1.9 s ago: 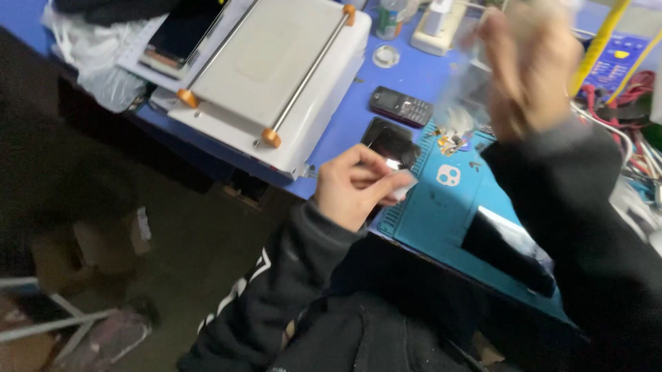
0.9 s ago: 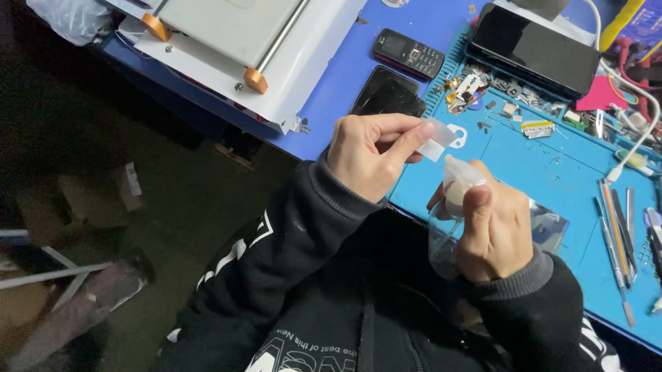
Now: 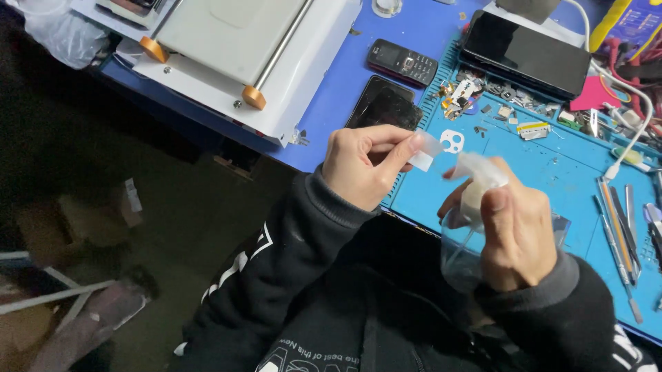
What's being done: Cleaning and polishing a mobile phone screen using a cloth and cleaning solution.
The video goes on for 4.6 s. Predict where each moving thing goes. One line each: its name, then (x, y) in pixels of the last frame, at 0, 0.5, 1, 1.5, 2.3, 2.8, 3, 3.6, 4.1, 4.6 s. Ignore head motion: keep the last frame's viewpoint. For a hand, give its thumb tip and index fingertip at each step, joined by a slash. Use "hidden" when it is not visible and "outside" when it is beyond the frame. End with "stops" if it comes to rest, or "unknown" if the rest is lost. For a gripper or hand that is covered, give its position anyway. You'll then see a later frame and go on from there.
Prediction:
clear spray bottle: (468, 229) outside outside outside hidden hidden hidden hidden hidden hidden
small white cleaning cloth: (424, 151) (430, 178) (429, 174) (526, 214) (557, 232) (551, 244) (547, 245) (544, 244) (529, 238) (524, 234)
left hand: (418, 142)/(420, 140) (428, 173)/(424, 149) (428, 168)/(420, 151) (519, 216)/(511, 178) (488, 247)/(511, 179) (491, 240)/(513, 175) (491, 238)/(514, 174) (493, 240)/(514, 179) (492, 239)/(511, 179) (494, 246)/(513, 182)
right hand: (504, 185)/(459, 179) outside outside (530, 232)/(530, 211) (572, 243)/(567, 231) (549, 275)/(553, 248) (527, 291)/(548, 253) (530, 279)/(545, 240) (526, 269)/(525, 235) (530, 258)/(522, 231)

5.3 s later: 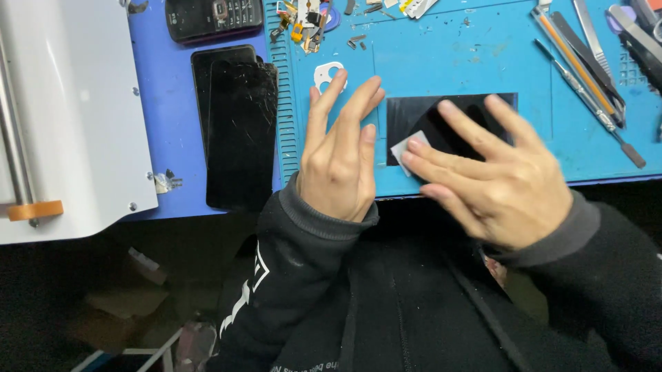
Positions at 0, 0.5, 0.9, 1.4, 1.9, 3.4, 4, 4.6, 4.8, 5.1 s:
small white cleaning cloth: (412, 152) (405, 150) (410, 115) (395, 112) (395, 116) (418, 133) (446, 148) (453, 148) (476, 140) (458, 145)
left hand: (367, 128)/(371, 82) (362, 127)/(367, 81) (347, 126)/(340, 84) (348, 125)/(332, 86) (352, 127)/(333, 86) (345, 153)/(374, 93) (344, 148)/(372, 89) (347, 143)/(374, 90) (350, 144)/(373, 89) (352, 134)/(377, 89)
right hand: (436, 172)/(417, 139) (429, 169)/(407, 137) (427, 158)/(404, 126) (411, 154)/(392, 123) (411, 160)/(392, 125) (438, 169)/(423, 132) (457, 183)/(442, 147) (477, 181)/(463, 144) (484, 181)/(468, 143) (478, 180)/(465, 145)

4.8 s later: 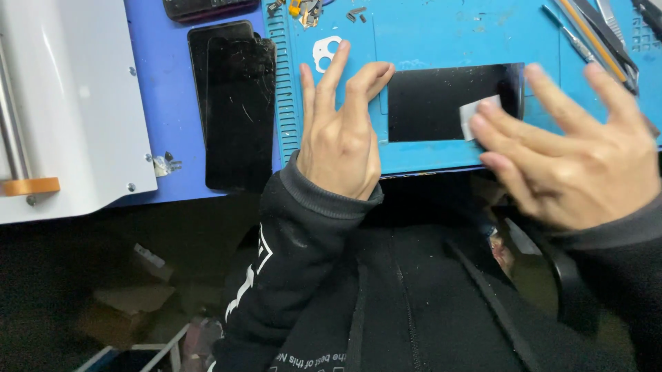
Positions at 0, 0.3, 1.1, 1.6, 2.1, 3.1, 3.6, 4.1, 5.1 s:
small white cleaning cloth: (480, 117) (461, 123) (504, 119) (512, 102) (500, 79) (489, 72) (448, 110) (417, 128) (397, 123)
left hand: (352, 126)/(373, 66) (353, 114)/(377, 66) (378, 117)/(379, 74) (395, 123)/(396, 88) (395, 125)/(391, 89) (393, 125)/(390, 87) (386, 125)/(392, 94) (367, 124)/(391, 83) (369, 118)/(381, 64)
right hand: (489, 158)/(472, 120) (483, 158)/(469, 122) (522, 152)/(504, 120) (519, 141)/(507, 104) (505, 124)/(495, 86) (483, 132)/(472, 98) (465, 137)/(457, 101) (436, 149)/(422, 114) (409, 152)/(394, 116)

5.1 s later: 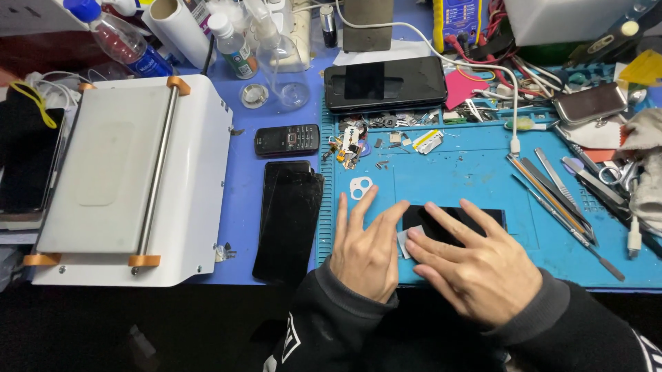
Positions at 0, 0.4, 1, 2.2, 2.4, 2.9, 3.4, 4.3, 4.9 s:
small white cleaning cloth: (411, 241) (423, 214) (431, 232) (402, 218) (406, 209) (432, 230) (437, 222) (425, 230) (453, 214)
left hand: (390, 235)/(401, 201) (394, 233)/(401, 199) (388, 232)/(398, 201) (383, 228)/(385, 196) (384, 227)/(386, 196) (389, 231)/(387, 197) (396, 233)/(389, 197) (387, 232)/(387, 198) (388, 234)/(398, 202)
right hand: (420, 264)/(408, 235) (430, 253)/(419, 221) (432, 255)/(426, 229) (412, 253)/(401, 224) (412, 253)/(402, 221) (441, 261)/(431, 228) (436, 269)/(437, 220) (423, 293)/(414, 236) (447, 269)/(435, 226)

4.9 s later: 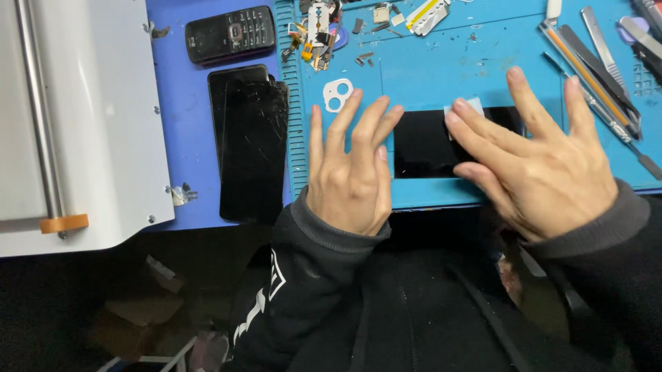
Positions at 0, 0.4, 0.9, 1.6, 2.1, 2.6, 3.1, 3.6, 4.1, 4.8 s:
small white cleaning cloth: (463, 116) (433, 160) (458, 156) (478, 156) (487, 163) (516, 141) (516, 113) (483, 115) (414, 123) (406, 158)
left hand: (376, 151)/(388, 106) (376, 151)/(385, 107) (376, 149)/(384, 104) (378, 151)/(385, 107) (378, 149)/(383, 107) (379, 152)/(387, 110) (380, 153)/(387, 111) (380, 152)/(386, 108) (359, 156)/(364, 118) (361, 156)/(361, 118)
right hand: (451, 189)/(438, 135) (449, 200)/(430, 151) (467, 195)/(454, 151) (492, 193)/(481, 147) (491, 204)/(479, 160) (501, 190)/(493, 145) (500, 165)/(493, 118) (463, 165)/(452, 125) (413, 178)/(400, 136) (406, 194)/(391, 149)

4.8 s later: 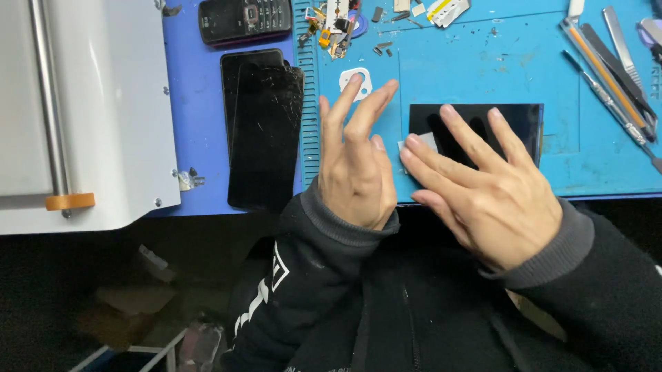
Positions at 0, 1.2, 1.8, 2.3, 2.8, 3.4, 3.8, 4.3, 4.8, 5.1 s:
small white cleaning cloth: (417, 149) (420, 175) (431, 189) (423, 189) (597, 155) (593, 154) (596, 155) (585, 136) (440, 154) (410, 177)
black phone display panel with gold back: (475, 138) (474, 140) (478, 136) (476, 137) (481, 143) (482, 147) (468, 154) (406, 127) (410, 121) (386, 114)
left hand: (372, 145)/(375, 104) (379, 142)/(377, 100) (385, 141)/(378, 98) (385, 140)/(385, 99) (428, 169)/(432, 122) (481, 181)/(516, 100) (459, 187)/(531, 74) (334, 99)/(423, 45) (374, 121)/(411, 48) (311, 116)/(386, 52)
right hand: (415, 186)/(402, 139) (426, 225)/(410, 179) (471, 201)/(453, 166) (443, 210)/(423, 187) (605, 163)/(598, 154) (617, 145)/(617, 137) (622, 145)/(620, 137) (609, 151)/(605, 140) (463, 156)/(455, 148) (417, 219)/(409, 182)

